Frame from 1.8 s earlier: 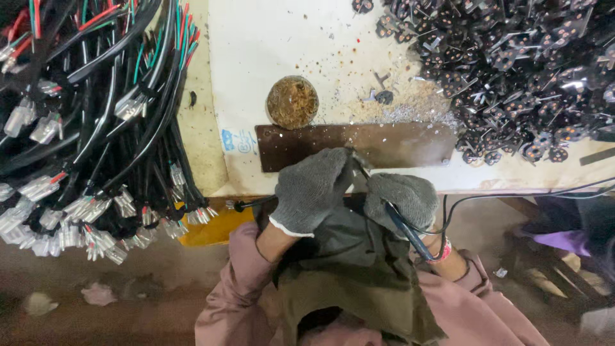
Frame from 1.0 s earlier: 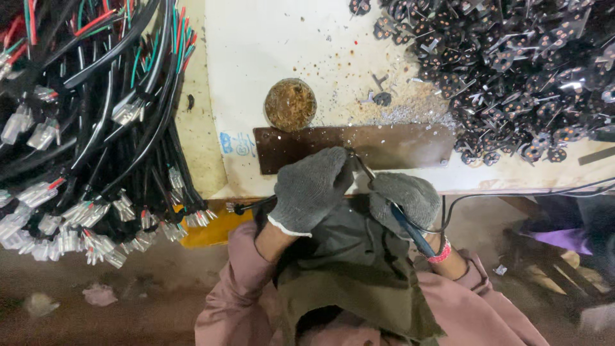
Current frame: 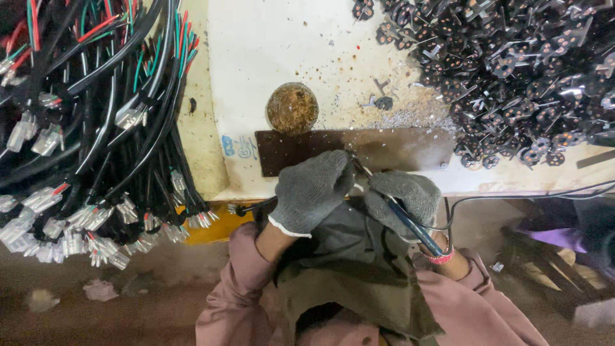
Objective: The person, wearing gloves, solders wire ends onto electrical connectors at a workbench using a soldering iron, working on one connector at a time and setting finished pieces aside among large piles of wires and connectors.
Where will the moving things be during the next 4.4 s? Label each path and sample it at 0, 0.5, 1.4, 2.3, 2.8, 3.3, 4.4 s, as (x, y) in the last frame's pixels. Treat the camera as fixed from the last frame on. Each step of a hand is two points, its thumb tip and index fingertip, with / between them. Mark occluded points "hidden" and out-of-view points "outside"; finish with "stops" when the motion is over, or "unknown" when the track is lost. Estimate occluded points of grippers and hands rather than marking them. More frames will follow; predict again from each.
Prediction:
blue-handled soldering iron: (392, 203) (408, 205) (358, 211) (396, 203) (396, 197) (408, 201) (385, 201)
black cable with red and green wires: (259, 204) (256, 209) hidden (341, 196) (338, 191) (290, 166) (342, 179)
small round black connector: (350, 154) (347, 157) (342, 164) (337, 175) (330, 169) (282, 147) (345, 169)
left hand: (348, 172)/(344, 165) (339, 178)/(332, 175) (340, 171)/(332, 169) (334, 197)/(334, 188) (330, 200)/(329, 191) (298, 177)/(291, 172) (337, 184)/(342, 169)
right hand: (374, 193)/(382, 182) (390, 200)/(389, 191) (347, 204)/(342, 193) (358, 203)/(377, 182) (360, 203)/(382, 178) (366, 181)/(370, 175) (367, 174)/(366, 162)

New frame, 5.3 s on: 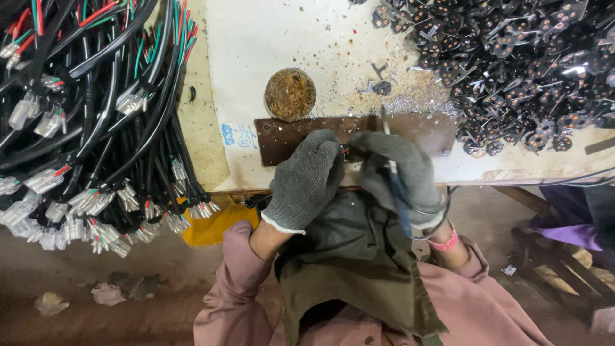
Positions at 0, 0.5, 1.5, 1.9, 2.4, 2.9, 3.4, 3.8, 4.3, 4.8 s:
blue-handled soldering iron: (394, 173) (393, 204) (387, 201) (384, 202) (387, 199) (387, 201) (417, 178) (429, 163) (406, 170) (465, 191)
black cable with red and green wires: (263, 199) (262, 195) (262, 199) (261, 196) (259, 198) (257, 196) (250, 202) stops
small round black connector: (344, 151) (344, 148) (344, 146) (343, 143) (343, 145) (343, 144) (325, 149) stops
left hand: (340, 160)/(337, 148) (340, 158)/(336, 147) (340, 155)/(338, 144) (341, 158)/(339, 146) (339, 156)/(337, 146) (338, 156)/(338, 146) (319, 156)/(317, 152) (317, 153)/(316, 151) (319, 157)/(315, 148) (322, 159)/(319, 153)
right hand: (363, 171)/(369, 147) (378, 193)/(381, 184) (367, 194)/(370, 182) (372, 196)/(366, 176) (361, 189)/(369, 177) (367, 195)/(372, 181) (391, 163)/(399, 160) (415, 123)/(413, 109) (381, 154)/(384, 135) (413, 169)/(420, 156)

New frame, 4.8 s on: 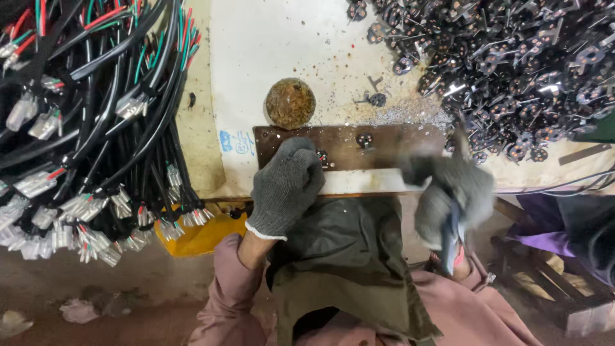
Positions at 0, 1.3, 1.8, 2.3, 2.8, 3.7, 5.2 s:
blue-handled soldering iron: (455, 197) (409, 169) (401, 173) (395, 198) (400, 194) (402, 195) (362, 175)
black cable with red and green wires: hidden hidden hidden (344, 185) (349, 188) (332, 176) (312, 160)
small round black connector: (365, 141) (365, 141) (365, 141) (365, 141) (365, 141) (365, 141) (329, 150)
left hand: (319, 166)/(316, 160) (277, 154)/(277, 137) (170, 138)/(155, 140) (341, 209)/(341, 200) (344, 201)/(345, 189) (332, 183)/(336, 175) (308, 169)/(303, 159)
right hand: (406, 177)/(412, 164) (383, 158)/(397, 147) (379, 160)/(389, 147) (421, 184)/(424, 173) (367, 194)/(382, 169) (374, 181)/(378, 168) (329, 169)/(343, 147)

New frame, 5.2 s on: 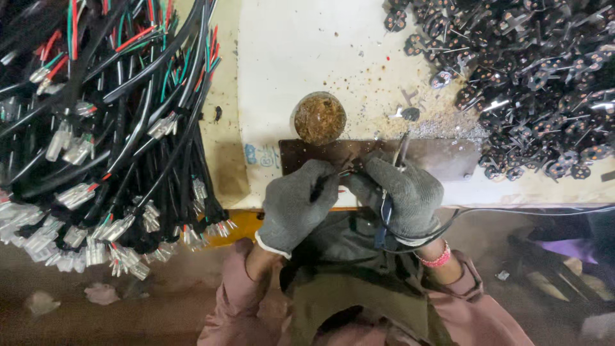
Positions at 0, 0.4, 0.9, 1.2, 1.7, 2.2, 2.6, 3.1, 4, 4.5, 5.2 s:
blue-handled soldering iron: (390, 192) (412, 221) (406, 219) (405, 223) (407, 219) (405, 220) (410, 224) (410, 217) (462, 209) (437, 231) (385, 222)
black cable with red and green wires: (338, 174) (351, 172) (354, 172) (355, 169) stops
left hand: (334, 183)/(329, 173) (348, 178)/(344, 177) (349, 180)/(345, 175) (356, 186)/(351, 171) (357, 188)/(350, 179) (358, 185)/(350, 180) (356, 187)/(351, 175) (359, 185)/(351, 177) (356, 188)/(351, 178) (359, 188)/(350, 190) (360, 181)/(352, 179)
right hand: (356, 184)/(372, 163) (390, 204)/(391, 194) (385, 208)/(386, 196) (393, 213)/(392, 199) (386, 210)/(388, 197) (387, 212)/(387, 201) (394, 218)/(394, 204) (385, 211)/(387, 200) (432, 203)/(430, 200) (411, 214)/(412, 210) (364, 212)/(370, 200)

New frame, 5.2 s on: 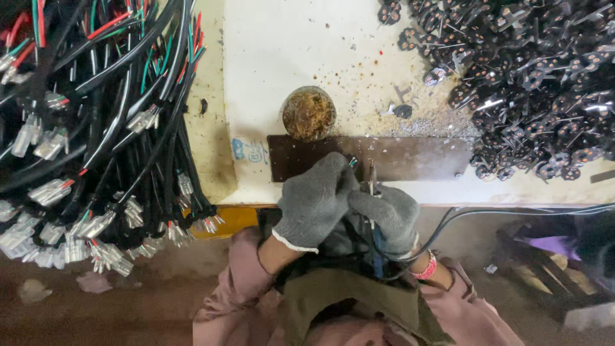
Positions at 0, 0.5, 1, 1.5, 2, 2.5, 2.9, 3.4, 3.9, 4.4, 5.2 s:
blue-handled soldering iron: (374, 219) (407, 206) (411, 204) (420, 198) (399, 200) (398, 196) (397, 196) (397, 194) (401, 220) (393, 219) (391, 221)
black cable with red and green wires: (349, 167) (351, 189) (351, 188) (278, 134) (344, 190) (356, 196) (355, 171) (352, 166) stops
small round black connector: (352, 161) (353, 168) (347, 166) (264, 110) (343, 170) (353, 169) (357, 163) (354, 158) stops
left hand: (349, 178)/(341, 175) (348, 201)/(345, 174) (344, 199)/(343, 189) (282, 147)/(276, 140) (341, 196)/(338, 191) (357, 200)/(354, 188) (347, 178)/(347, 164) (350, 179)/(348, 163) (350, 171)/(346, 164) (355, 173)/(346, 168) (356, 172)/(348, 163)
right hand: (354, 208)/(359, 196) (366, 195)/(389, 179) (364, 196)/(381, 182) (385, 179)/(400, 168) (365, 182)/(373, 170) (372, 181)/(372, 162) (366, 172)/(374, 156) (362, 174)/(371, 157) (382, 205)/(382, 192) (374, 209)/(378, 197) (374, 211)/(376, 198)

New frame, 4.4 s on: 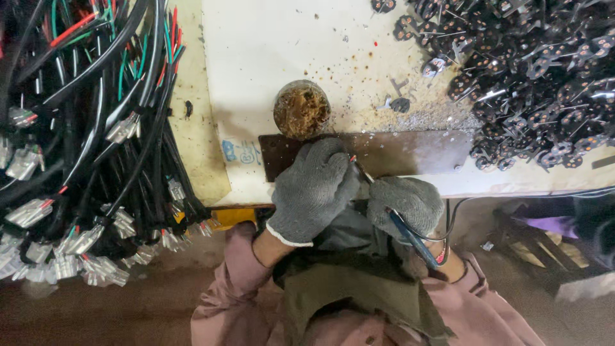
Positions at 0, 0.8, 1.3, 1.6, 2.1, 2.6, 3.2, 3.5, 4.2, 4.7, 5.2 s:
blue-handled soldering iron: (392, 213) (390, 214) (396, 210) (396, 212) (393, 213) (438, 195) (431, 192) (412, 190) (433, 235) (397, 193) (443, 186)
black cable with red and green wires: (350, 161) (350, 159) (350, 161) (351, 161) (350, 160) (255, 217) (253, 217) (252, 216) (259, 219) (314, 184) (463, 87)
small round black connector: (350, 156) (351, 155) (351, 156) (352, 158) (351, 156) (343, 159) (333, 162) (332, 163) (346, 168) hidden hidden
left hand: (352, 170)/(343, 166) (353, 168)/(344, 160) (349, 165)/(343, 161) (351, 168)/(343, 158) (350, 166)/(343, 160) (327, 174)/(325, 167) (327, 171)/(324, 165) (327, 170)/(323, 166) (342, 179)/(340, 169) (358, 187)/(355, 177) (417, 159)/(424, 115)
right hand: (372, 203)/(376, 191) (373, 205)/(374, 191) (382, 203)/(384, 190) (377, 207)/(382, 193) (378, 204)/(380, 189) (416, 179)/(422, 173) (391, 163)/(423, 150) (396, 161)/(407, 153) (404, 198)/(418, 182) (377, 172)/(393, 163) (411, 162)/(438, 151)

